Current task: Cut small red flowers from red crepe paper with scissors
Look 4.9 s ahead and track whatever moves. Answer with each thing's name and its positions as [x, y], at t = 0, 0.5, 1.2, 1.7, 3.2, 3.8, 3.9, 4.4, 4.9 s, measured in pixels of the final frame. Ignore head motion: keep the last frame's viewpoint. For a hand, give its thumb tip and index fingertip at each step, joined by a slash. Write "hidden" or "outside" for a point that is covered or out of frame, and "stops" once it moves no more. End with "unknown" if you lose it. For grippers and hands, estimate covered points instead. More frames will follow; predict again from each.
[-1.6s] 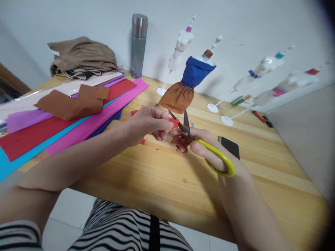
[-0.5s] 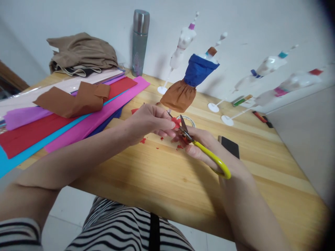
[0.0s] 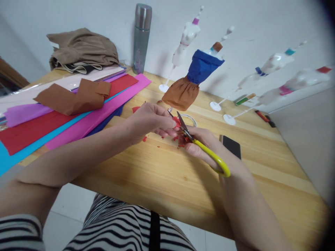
right hand: [184, 147]/[180, 145] [182, 145]/[179, 145] [183, 141]/[187, 146] [184, 140]/[183, 144] [185, 143]/[174, 142] [185, 142]/[174, 143] [185, 142]/[174, 143] [185, 142]/[174, 143] [191, 142]/[176, 141]

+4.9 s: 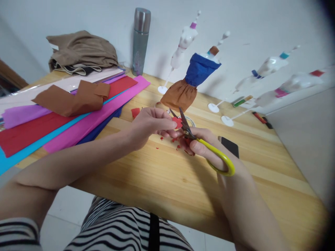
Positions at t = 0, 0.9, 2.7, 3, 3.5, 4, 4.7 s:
scissors with yellow and red handles: [192, 137] [211, 124] [209, 125] [207, 126] [197, 133] [193, 138] [190, 139]
small red crepe paper flower: [177, 123] hidden [183, 129] [181, 129] [181, 121] [179, 122] [177, 122]
left hand: [180, 126]/[173, 129] [173, 136]/[179, 139] [182, 141]/[181, 134] [185, 136]/[179, 135] [184, 126]/[175, 129] [183, 124]/[173, 129] [180, 125]/[172, 129]
right hand: [190, 144]/[175, 143] [197, 126]/[191, 128] [181, 129]/[188, 123] [178, 129]/[186, 124] [197, 139]/[176, 137] [190, 143]/[179, 146] [187, 146]/[180, 147]

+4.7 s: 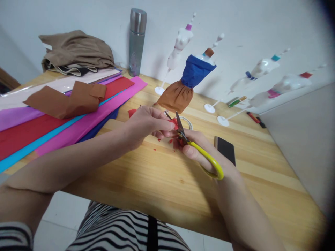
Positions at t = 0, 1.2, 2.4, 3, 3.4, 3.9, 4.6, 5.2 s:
scissors with yellow and red handles: [187, 142] [189, 140] [211, 126] [208, 128] [206, 128] [203, 129] [212, 126] [211, 126]
small red crepe paper flower: [173, 124] [175, 124] [180, 129] [181, 134] [181, 136] [180, 137] [178, 133] [177, 134]
left hand: [177, 127]/[169, 131] [177, 125]/[174, 132] [182, 132]/[176, 137] [181, 138]/[173, 145] [181, 139]/[174, 145] [180, 139]/[175, 144] [177, 137]/[173, 140] [176, 139]/[170, 142]
right hand: [184, 149]/[176, 149] [187, 149]/[171, 146] [184, 133]/[188, 124] [179, 138]/[183, 122] [178, 139]/[181, 122] [177, 141]/[181, 123] [186, 132]/[190, 120] unknown

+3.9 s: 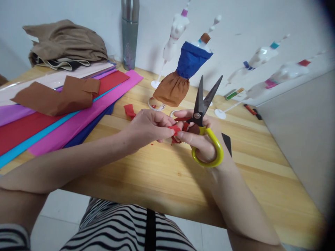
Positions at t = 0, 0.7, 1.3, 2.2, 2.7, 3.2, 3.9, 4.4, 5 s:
scissors with yellow and red handles: [198, 121] [208, 118] [206, 118] [203, 118] [205, 119] [210, 117] [203, 119] [206, 118] [197, 124]
small red crepe paper flower: [175, 130] [173, 126] [173, 128] [175, 123] [175, 128] [179, 124] [173, 126] [176, 124] [172, 122]
left hand: [176, 133]/[171, 137] [173, 131]/[168, 133] [172, 132]/[166, 136] [179, 132]/[171, 130] [172, 132]/[169, 134] [180, 137]/[173, 131] [173, 131]/[170, 131] [171, 122]/[170, 124] [171, 128]/[167, 130]
right hand: [172, 134]/[176, 116] [182, 125]/[186, 113] unknown

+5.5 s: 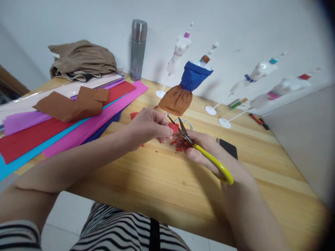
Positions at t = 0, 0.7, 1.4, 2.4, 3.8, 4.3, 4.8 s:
right hand: [184, 151]/[179, 149] [181, 154]/[175, 150] [179, 151]/[179, 151] [179, 151]/[170, 149] [179, 151]/[173, 150] [179, 150]/[184, 154] [179, 150]/[182, 153]

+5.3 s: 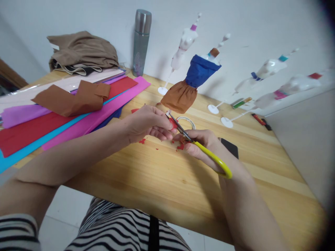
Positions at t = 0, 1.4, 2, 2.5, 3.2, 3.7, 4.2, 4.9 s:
scissors with yellow and red handles: [192, 141] [194, 137] [192, 137] [191, 136] [190, 137] [191, 137] [191, 135] [211, 125]
small red crepe paper flower: [173, 124] [177, 123] [177, 122] [177, 122] [177, 122] [177, 122] [177, 122] [181, 138]
left hand: [175, 127]/[174, 131] [180, 127]/[176, 131] [179, 127]/[178, 131] [179, 128]/[176, 131] [180, 129]/[178, 132] [179, 129]/[178, 131] [179, 127]/[175, 131] [181, 143]/[177, 144]
right hand: [179, 149]/[181, 150] [189, 143]/[176, 145] [187, 143]/[179, 150] [185, 141]/[175, 147] [184, 139]/[180, 149] [185, 141]/[178, 149] [183, 140]/[176, 146] [188, 134]/[190, 123]

